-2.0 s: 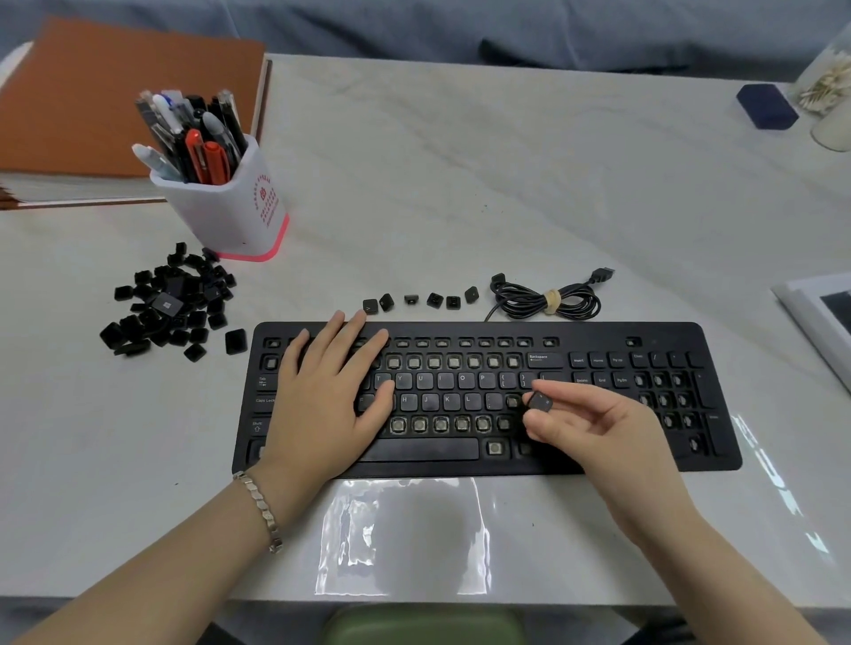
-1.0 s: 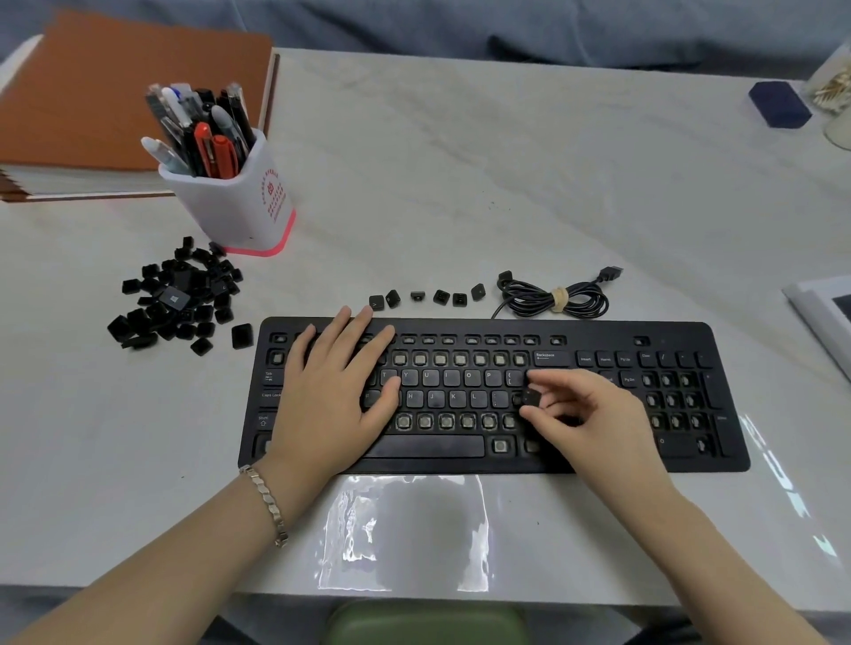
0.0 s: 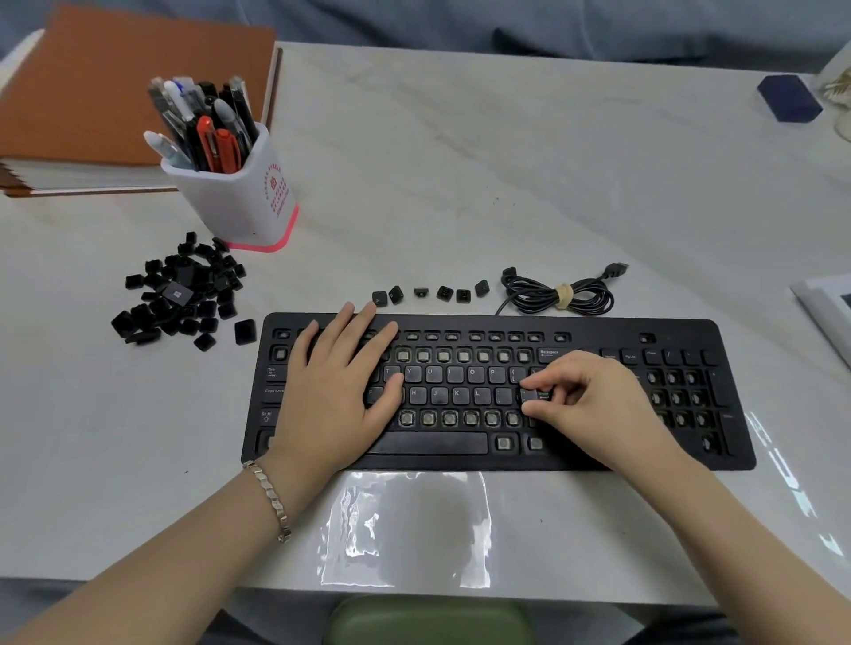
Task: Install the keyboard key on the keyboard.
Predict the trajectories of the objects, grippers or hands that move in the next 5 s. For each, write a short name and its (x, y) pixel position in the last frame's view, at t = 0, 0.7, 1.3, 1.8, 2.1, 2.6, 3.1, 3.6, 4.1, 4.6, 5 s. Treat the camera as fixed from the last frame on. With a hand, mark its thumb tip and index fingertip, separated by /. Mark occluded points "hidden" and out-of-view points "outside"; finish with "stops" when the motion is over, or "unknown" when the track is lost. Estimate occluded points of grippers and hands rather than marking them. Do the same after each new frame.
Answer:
black keycap: (379, 298) (379, 298) (379, 298) (379, 298) (379, 298) (379, 298) (379, 298) (379, 298) (379, 298) (377, 296) (360, 291)
left hand: (396, 369)/(391, 329) (396, 369)/(391, 330) (395, 368)/(390, 330) (395, 368)/(390, 330) (396, 369)/(391, 330) (396, 369)/(391, 330) (396, 369)/(391, 330) (396, 369)/(391, 330) (396, 371)/(392, 332) (387, 294)/(372, 275) (367, 279)/(371, 283)
right hand: (515, 403)/(515, 386) (529, 406)/(522, 388) (525, 405)/(512, 389) (531, 413)/(518, 396) (515, 398)/(512, 380) (525, 406)/(529, 409) (520, 407)/(517, 398) (514, 389)/(519, 386) (528, 381)/(533, 375) (559, 325)/(570, 316) (561, 322)/(569, 315)

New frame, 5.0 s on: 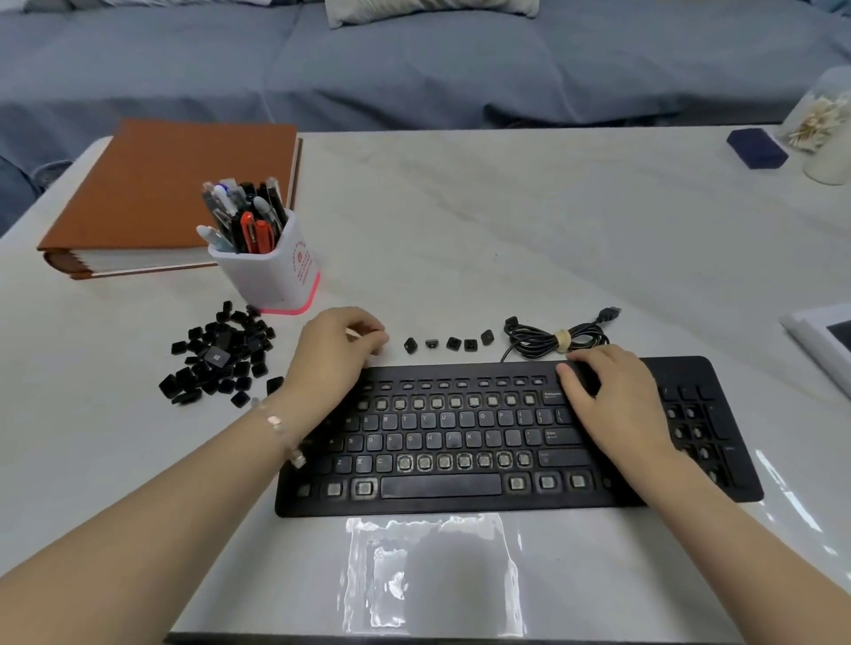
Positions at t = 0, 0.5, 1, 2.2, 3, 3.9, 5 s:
black keycap: (378, 346) (346, 423) (397, 462) stops
black keycap: (411, 344) (411, 344) (411, 344) (411, 344) (411, 344) (415, 456) (425, 458)
left hand: (383, 336)/(387, 339) (355, 428)/(366, 412) (405, 466)/(409, 456) (402, 469)/(408, 459) (422, 351)/(412, 333) (422, 469)/(433, 447) (433, 464)/(437, 439)

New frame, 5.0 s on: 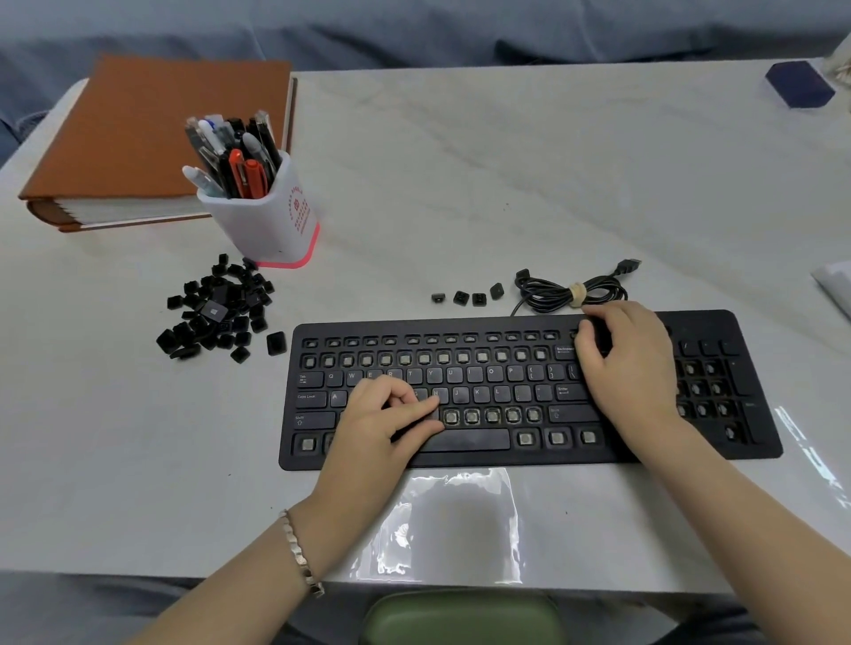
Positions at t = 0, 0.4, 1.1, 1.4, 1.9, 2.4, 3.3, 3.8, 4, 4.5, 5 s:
black keycap: (437, 298) (437, 298) (437, 298) (437, 298) (437, 298) (439, 291) (444, 399) (438, 410) (444, 410) (447, 407) (450, 413)
left hand: (439, 419)/(443, 394) (432, 407)/(434, 402) (440, 405)/(433, 402) (443, 405)/(424, 344) (432, 301)/(437, 282) (433, 291)/(432, 295) (450, 413)/(468, 382) (440, 422)/(451, 404) (438, 419)/(461, 403) (448, 405)/(463, 403) (458, 420)/(456, 405)

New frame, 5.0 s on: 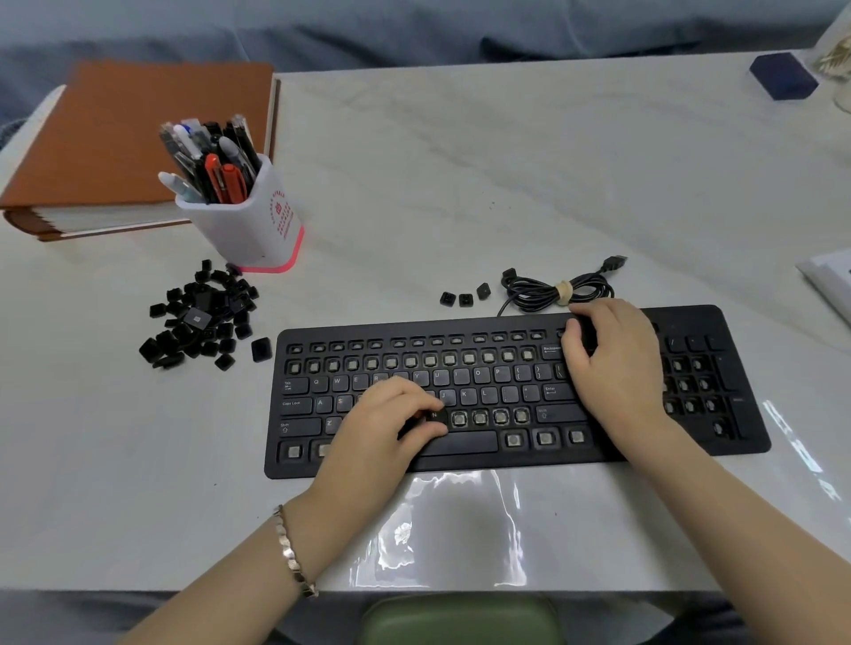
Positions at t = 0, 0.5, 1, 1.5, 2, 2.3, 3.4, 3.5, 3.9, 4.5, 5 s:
black keycap: (448, 299) (448, 299) (448, 299) (448, 299) (448, 299) (448, 299) (499, 365) (495, 371) (481, 397) (470, 413) (462, 417)
left hand: (445, 423)/(443, 407) (443, 421)/(445, 406) (449, 418)/(448, 401) (443, 418)/(446, 413) (441, 408)/(429, 422) (391, 355)/(384, 330) stops
right hand: (574, 316)/(571, 311) (574, 317)/(572, 310) (575, 317)/(572, 310) (576, 317)/(572, 311) (571, 317)/(571, 307) (476, 294)/(473, 281) (481, 385)/(481, 351) (479, 389)/(476, 358) (467, 410)/(466, 386) (462, 429)/(454, 405) (453, 429)/(449, 411)

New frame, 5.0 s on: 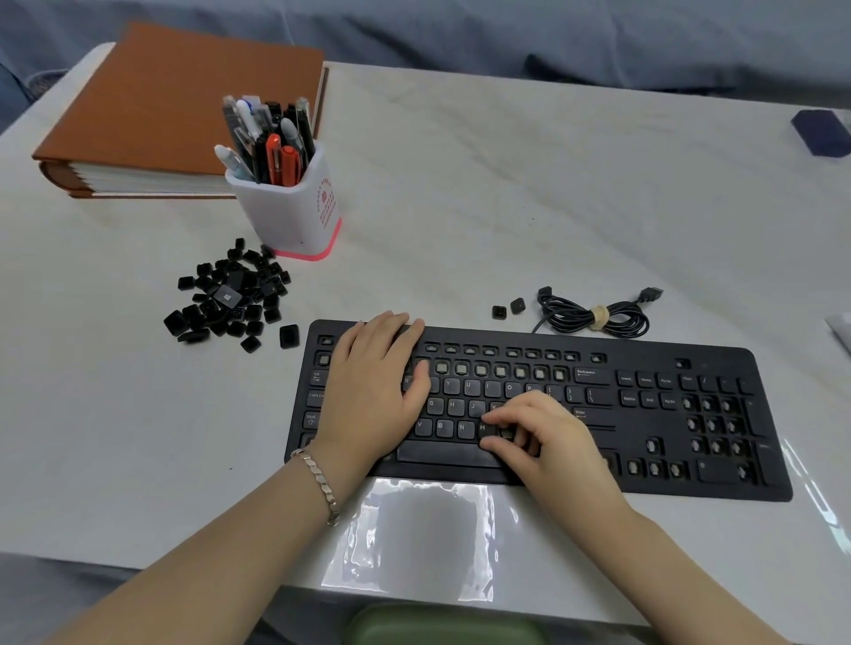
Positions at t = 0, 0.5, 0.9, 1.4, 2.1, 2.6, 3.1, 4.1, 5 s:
black keycap: (499, 313) (499, 313) (499, 313) (499, 313) (499, 313) (499, 313) (500, 309) (556, 386) (561, 404)
right hand: (479, 441)/(477, 422) (488, 430)/(482, 419) (488, 433)/(481, 420) (482, 441)/(474, 423) (484, 427)/(483, 441) (515, 309)/(497, 285) (503, 311)/(485, 305) (541, 400)/(543, 368) (538, 410)/(540, 388)

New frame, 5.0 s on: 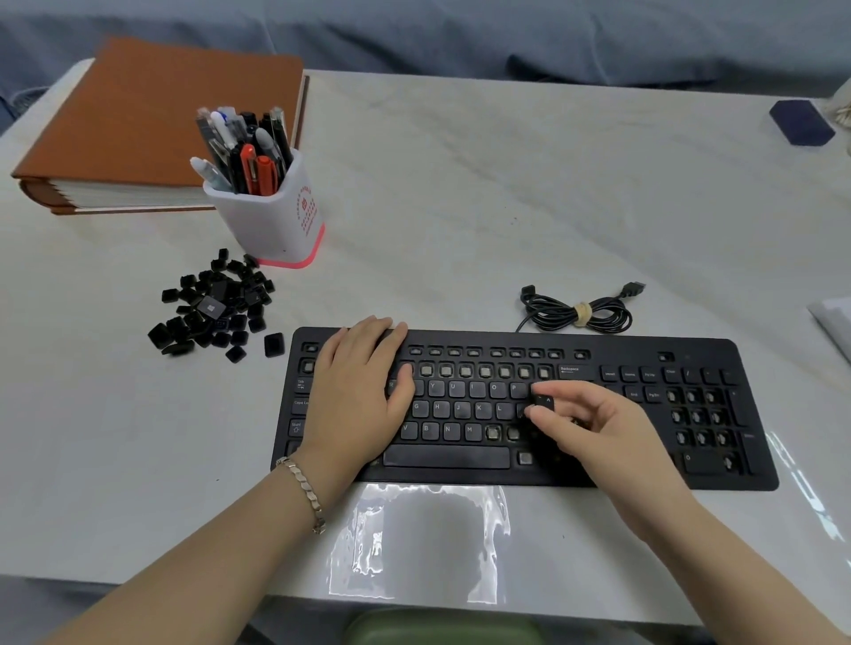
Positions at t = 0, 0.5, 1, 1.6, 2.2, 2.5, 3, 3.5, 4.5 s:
black keycap: (543, 402) (537, 417) (503, 433) (494, 431) stops
black keycap: hidden (575, 430) hidden hidden hidden hidden hidden (546, 402) (549, 408)
right hand: (522, 409)/(522, 387) (526, 422)/(518, 398) (498, 448)/(489, 430) (488, 440)/(480, 423) (486, 427)/(474, 414) (485, 424)/(479, 418) (486, 425)/(498, 420) (537, 411)/(527, 387) (533, 412)/(532, 397)

